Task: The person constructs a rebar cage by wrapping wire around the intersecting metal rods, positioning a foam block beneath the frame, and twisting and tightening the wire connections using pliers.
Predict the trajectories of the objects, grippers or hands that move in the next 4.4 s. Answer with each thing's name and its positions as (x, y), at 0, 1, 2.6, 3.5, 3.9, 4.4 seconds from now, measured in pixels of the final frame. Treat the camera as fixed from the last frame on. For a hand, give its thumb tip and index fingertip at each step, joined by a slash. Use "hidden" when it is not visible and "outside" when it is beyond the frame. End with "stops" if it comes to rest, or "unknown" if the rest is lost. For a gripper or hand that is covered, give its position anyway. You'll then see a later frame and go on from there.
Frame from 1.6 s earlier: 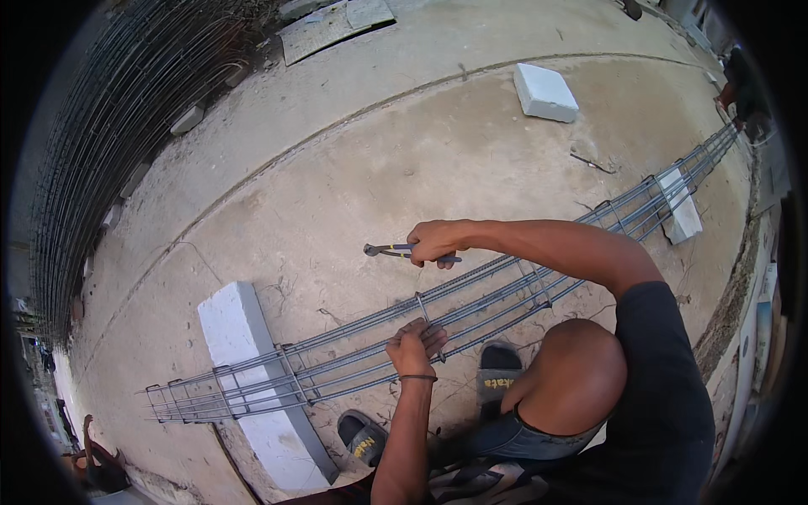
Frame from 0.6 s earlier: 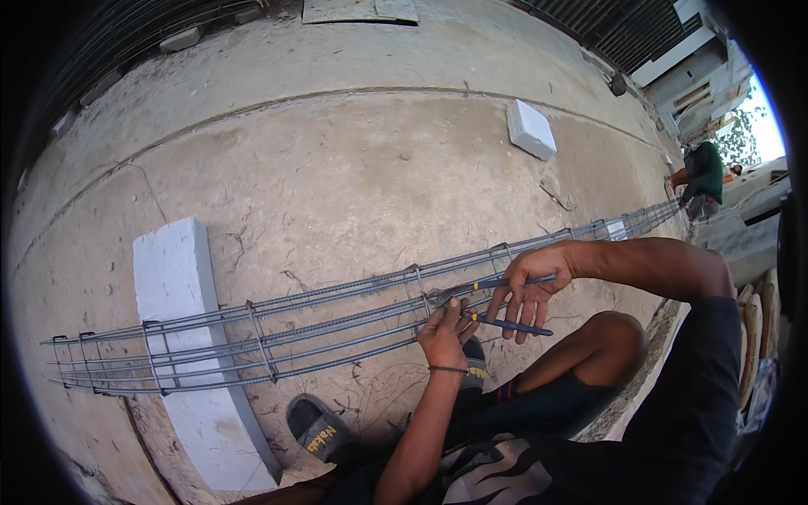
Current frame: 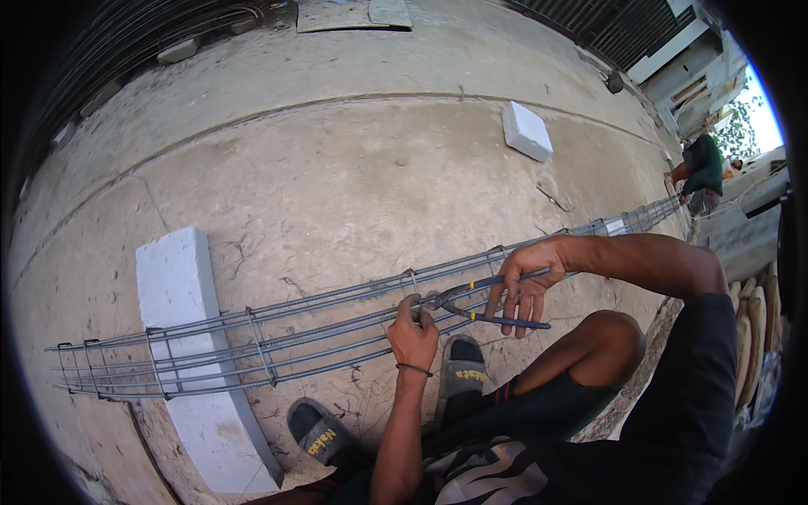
blue-handled pliers: (477, 302) (463, 300) (480, 306) (497, 239) (483, 222) (477, 225)
left hand: (422, 308)/(416, 297) (460, 314)/(478, 301) (453, 280)/(457, 293) (418, 301)/(407, 298) (399, 292)/(377, 290) (243, 437)/(233, 417)
right hand: (513, 298)/(491, 319) (498, 307)/(494, 304) (517, 314)/(511, 297) (532, 252)/(520, 253) (508, 236)/(507, 223) (460, 259)/(456, 247)

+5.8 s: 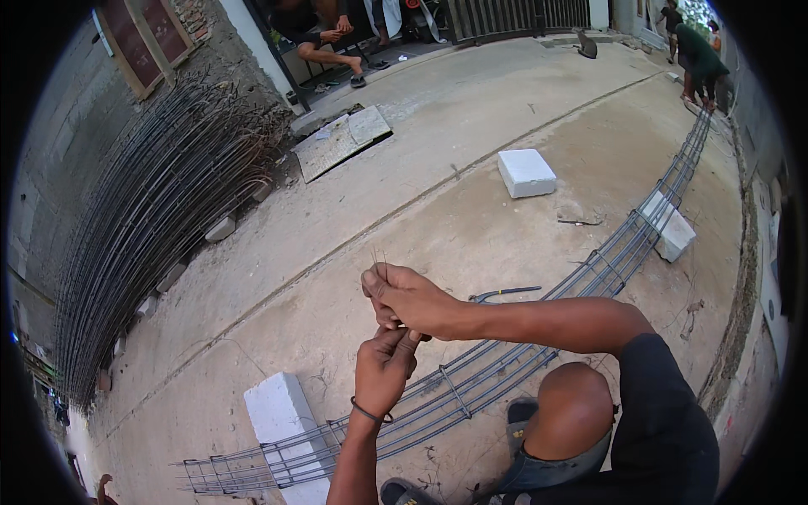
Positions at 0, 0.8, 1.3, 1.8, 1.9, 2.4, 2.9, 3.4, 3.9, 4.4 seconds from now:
thin tie wire: (380, 268) (507, 224) (499, 274) (512, 329) (546, 347) (570, 335) (575, 323) (591, 330) (612, 329) (651, 316)
left hand: (416, 330)/(422, 344) (429, 183)/(444, 179) (394, 224)/(392, 215) (436, 268)/(439, 263) (492, 282)/(502, 283) (532, 324)/(535, 319) (544, 308)/(554, 301) (542, 354)/(536, 341) (521, 334)/(513, 320) (521, 351)/(512, 350)
right hand: (362, 274)/(370, 298) (529, 250)/(526, 251) (595, 291)/(579, 303) (590, 378)/(579, 367) (588, 380)/(577, 362) (591, 353)/(588, 354) (597, 347)/(595, 338) (599, 338)/(597, 327) (611, 330)/(612, 335) (656, 301)/(656, 313)

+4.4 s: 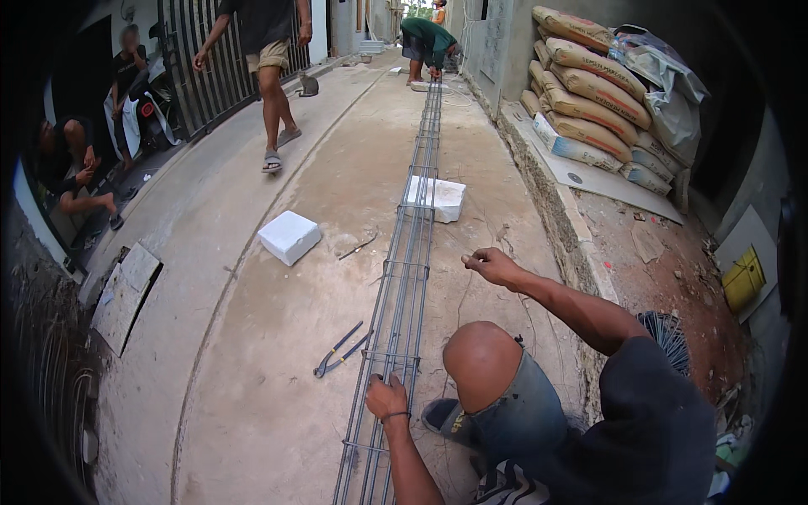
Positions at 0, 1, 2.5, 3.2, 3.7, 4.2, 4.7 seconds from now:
chipped white foam block: (433, 198) (433, 198) (432, 205) (423, 217) stops
long rebar cage: (405, 271) (417, 211) (417, 192) (413, 209) (416, 235) stops
thin tie wire: (468, 271) (480, 212) hidden hidden hidden hidden hidden
left hand: (391, 380)/(383, 384) (391, 270)/(393, 282) (407, 225)/(408, 234) (412, 236)/(408, 248) (377, 276)/(370, 279) (413, 265)/(403, 273) (411, 260)/(413, 270)
right hand: (463, 259)/(471, 266) (479, 209)/(481, 225) (446, 215)/(451, 226) (471, 209)/(477, 215) (421, 227)/(410, 224) (419, 232)/(416, 233) (414, 198)/(424, 197)

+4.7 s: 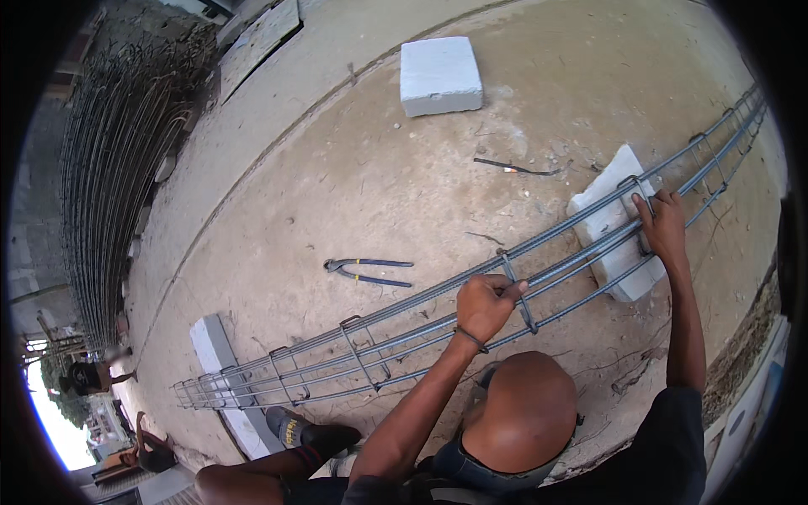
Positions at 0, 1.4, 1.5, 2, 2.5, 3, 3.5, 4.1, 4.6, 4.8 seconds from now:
thin tie wire: hidden (568, 409) (561, 407) (664, 462) (715, 332) (684, 226) (635, 214) (637, 210) (627, 215) (626, 215)
left hand: (522, 284)/(513, 293) (519, 274)/(502, 296) (516, 273)/(501, 295) (514, 266)/(511, 258) (605, 244)/(595, 221) (617, 211)/(606, 215) (622, 208)/(623, 201) (627, 199)/(621, 195) (618, 212)/(621, 211) (619, 211)/(622, 212)
right hand: (638, 199)/(651, 211) (571, 406)/(578, 410) (559, 405)/(571, 408) (684, 460)/(681, 462) (719, 337)/(717, 331) (692, 240)/(686, 232) (643, 224)/(640, 222) (647, 226)/(645, 227) (637, 228)/(634, 225) (632, 226)/(632, 222)

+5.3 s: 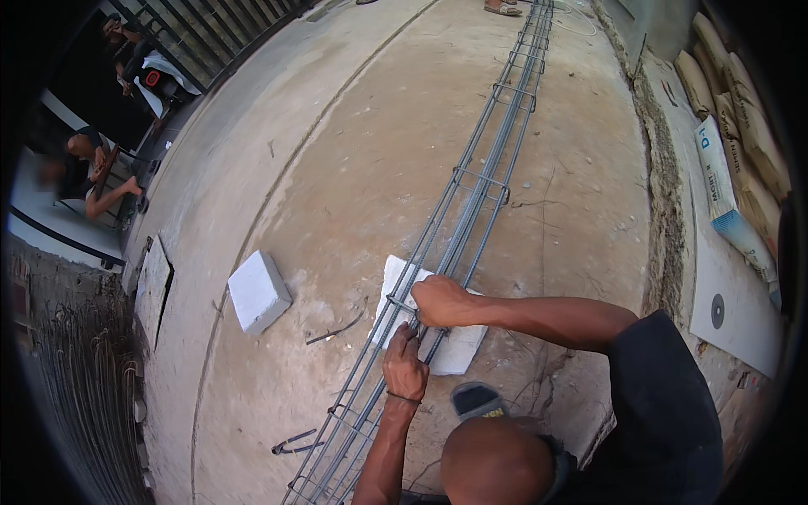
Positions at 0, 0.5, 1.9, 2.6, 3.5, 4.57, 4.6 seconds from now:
blue-handled pliers: (295, 444) (295, 444) (295, 444) (295, 444) (295, 444) (260, 427) (254, 420)
thin tie wire: (415, 319) (416, 322) (413, 317) (359, 308) (401, 303) hidden hidden
left hand: (411, 355)/(417, 339) (414, 345)/(410, 335) (416, 317)/(396, 323) (395, 295)/(402, 298) (452, 276)/(441, 264) (259, 423)/(257, 417) (249, 418)/(245, 411)
right hand: (426, 315)/(429, 302) (423, 322)/(429, 306) (427, 312)/(430, 309) (424, 329)/(412, 317) (417, 325)/(412, 322) (413, 309)/(410, 310) (402, 301)/(398, 305)

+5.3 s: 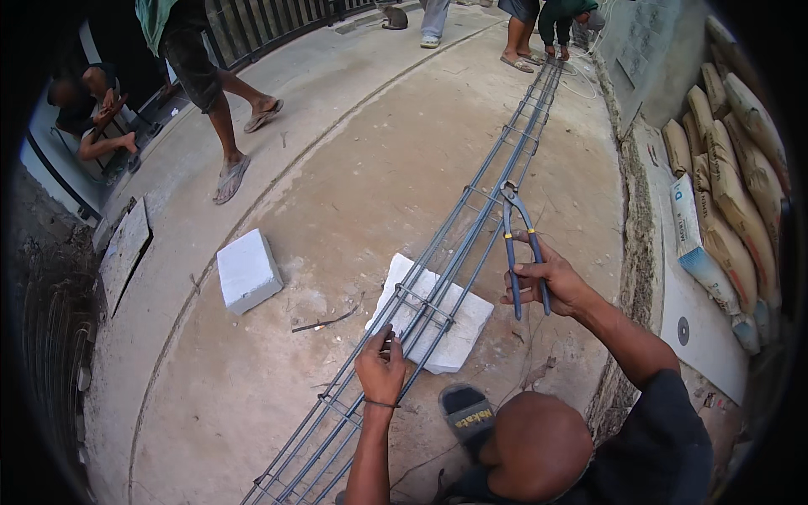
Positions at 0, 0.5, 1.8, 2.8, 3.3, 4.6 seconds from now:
blue-handled pliers: (520, 246) (481, 277) (480, 286) (442, 272) (440, 279) (441, 285)
left hand: (402, 344)/(392, 330) (438, 295)/(427, 294) (415, 302)/(425, 308) (440, 304)/(453, 304) (443, 301)/(453, 302) (430, 271)/(455, 262)
right hand: (520, 266)/(512, 242) (521, 282)/(506, 276) (482, 291)/(476, 305) (475, 261)/(479, 275) (467, 278)/(486, 277) (502, 276)/(502, 268)

